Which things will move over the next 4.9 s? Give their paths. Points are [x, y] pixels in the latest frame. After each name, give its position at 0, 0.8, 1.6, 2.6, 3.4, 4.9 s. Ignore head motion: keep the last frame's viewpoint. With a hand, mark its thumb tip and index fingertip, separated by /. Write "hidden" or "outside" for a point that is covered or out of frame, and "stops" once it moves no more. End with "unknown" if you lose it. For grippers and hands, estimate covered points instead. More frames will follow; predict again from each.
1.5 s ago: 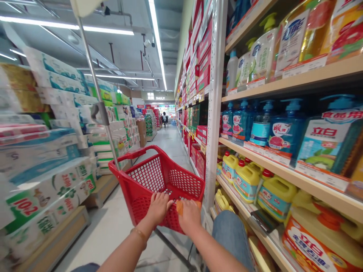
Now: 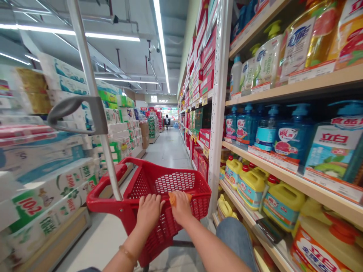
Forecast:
small red shopping cart: [156, 201] [155, 202] [152, 200] [158, 193] [161, 192] [169, 196]
orange cleaning cloth: [173, 199] [166, 200] [162, 193] [180, 194] [162, 189] [177, 177]
left hand: [164, 199]/[160, 202] [126, 199]/[123, 200] [138, 211]/[145, 204] [155, 182]/[155, 181] [156, 180]/[153, 182] [164, 185]/[159, 197]
right hand: [176, 199]/[172, 192] [164, 202]/[163, 192] [159, 193]/[156, 191] [177, 193]/[171, 188] [165, 193]/[167, 178] [172, 179]/[179, 170]

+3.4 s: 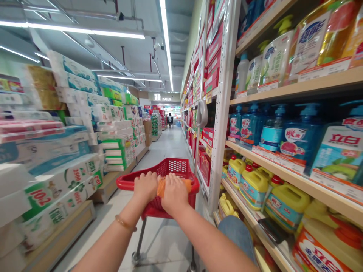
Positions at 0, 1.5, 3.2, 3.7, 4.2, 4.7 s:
small red shopping cart: [163, 189] [172, 193] [164, 192] stops
orange cleaning cloth: [164, 187] [179, 175] [184, 167] [181, 173] stops
left hand: [158, 177]/[155, 179] [167, 183]/[161, 194] [182, 169]/[181, 165] [182, 173]/[182, 171] [182, 176]/[185, 171] [185, 177]/[186, 172]
right hand: [168, 190]/[169, 176] [175, 177]/[182, 169] [194, 149]/[186, 153] [180, 171]/[176, 159] [176, 189]/[177, 165] [183, 185]/[182, 157]

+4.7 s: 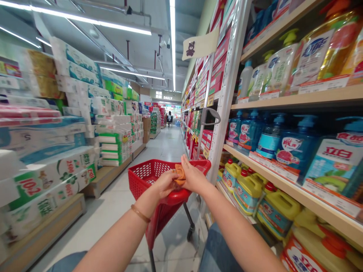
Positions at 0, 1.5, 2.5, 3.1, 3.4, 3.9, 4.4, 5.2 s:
orange cleaning cloth: [180, 175] [181, 182] [201, 182] [197, 182] [190, 181] [186, 185] [185, 187] [171, 191]
left hand: [182, 176]/[184, 172] [171, 187]/[174, 184] [179, 182]/[181, 181] [192, 181]/[193, 181] [174, 176]/[176, 171] [163, 185]/[161, 185] [159, 188]/[159, 185] [164, 193]/[160, 198]
right hand: [179, 184]/[180, 156] [180, 181]/[178, 176] [198, 182]/[197, 171] [187, 188]/[188, 180] [189, 182]/[188, 174] [184, 185]/[186, 180] [188, 188]/[187, 176] [173, 188]/[174, 185]

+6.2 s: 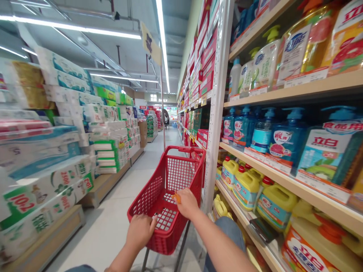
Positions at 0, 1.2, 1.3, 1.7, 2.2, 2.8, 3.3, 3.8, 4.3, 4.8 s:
small red shopping cart: [169, 196] [169, 193] [168, 192] [166, 192] [164, 192] [158, 193] [151, 196] [149, 200] [151, 202] [160, 198]
orange cleaning cloth: [177, 198] [184, 209] [188, 204] [190, 204] [194, 203] [190, 203] [182, 198] [169, 195] [166, 194] [173, 187]
left hand: [159, 215]/[153, 228] [169, 218]/[167, 220] [169, 217]/[167, 218] [175, 218]/[174, 216] [175, 209]/[170, 207] [171, 200]/[166, 200] [167, 198]/[161, 199] [164, 195]/[161, 198] [160, 195]/[161, 196] [139, 202]/[126, 208]
right hand: [176, 197]/[176, 197] [183, 208]/[182, 200] [187, 203]/[187, 197] [188, 204]/[186, 198] [192, 202]/[190, 198] [190, 201]/[191, 195] [182, 197]/[183, 190] [171, 194]/[172, 187] [166, 195]/[167, 185] [171, 188]/[170, 183]

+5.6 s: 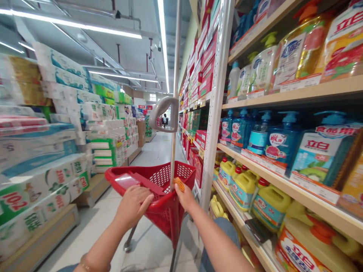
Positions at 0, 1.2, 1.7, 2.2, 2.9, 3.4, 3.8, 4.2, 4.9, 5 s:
small red shopping cart: [159, 196] [154, 195] [155, 198] [159, 196] [160, 192] [159, 193] [157, 197] [153, 194] [153, 198] [151, 199]
orange cleaning cloth: [179, 184] [174, 191] [171, 183] [173, 177] [170, 181] [164, 191] [176, 182] [178, 180] [157, 192] [161, 188]
left hand: [154, 195]/[151, 203] [159, 184]/[155, 189] [157, 185]/[157, 181] [155, 186]/[154, 185] [161, 187]/[166, 189] [157, 184]/[161, 189] [157, 184]/[159, 191] [150, 186]/[150, 191] [154, 197]/[156, 197] [151, 199]/[150, 204]
right hand: [175, 184]/[172, 181] [175, 194]/[172, 180] [170, 183]/[171, 175] [173, 177]/[173, 171] [170, 181]/[170, 177] [167, 193]/[168, 183] [179, 185]/[179, 182] [182, 184]/[182, 180] [159, 194]/[160, 188] [163, 191]/[164, 188]

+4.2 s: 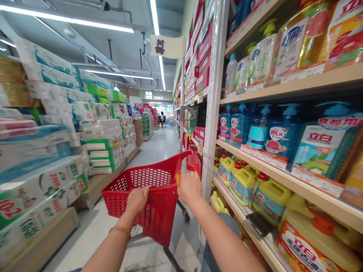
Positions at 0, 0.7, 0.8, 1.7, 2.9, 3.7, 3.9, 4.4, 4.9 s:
small red shopping cart: [152, 194] [152, 198] [151, 199] [158, 196] [162, 193] [162, 191] [159, 191] [154, 191] [148, 194]
orange cleaning cloth: [178, 179] [156, 192] [160, 188] [163, 194] [178, 214] [180, 207] [185, 207] [186, 204] [187, 191]
left hand: [149, 186]/[150, 191] [154, 197]/[156, 197] [150, 199]/[150, 204] [147, 230]/[144, 233] [156, 226]/[150, 231] [173, 223]/[169, 222] [172, 215]/[168, 206] [167, 199]/[164, 198] [157, 192]/[154, 194]
right hand: [181, 183]/[181, 178] [159, 194]/[160, 188] [162, 190]/[163, 187] [161, 196]/[161, 189] [179, 217]/[175, 210] [181, 209]/[179, 201] [184, 208]/[182, 200] [186, 202]/[186, 197] [186, 190]/[186, 189]

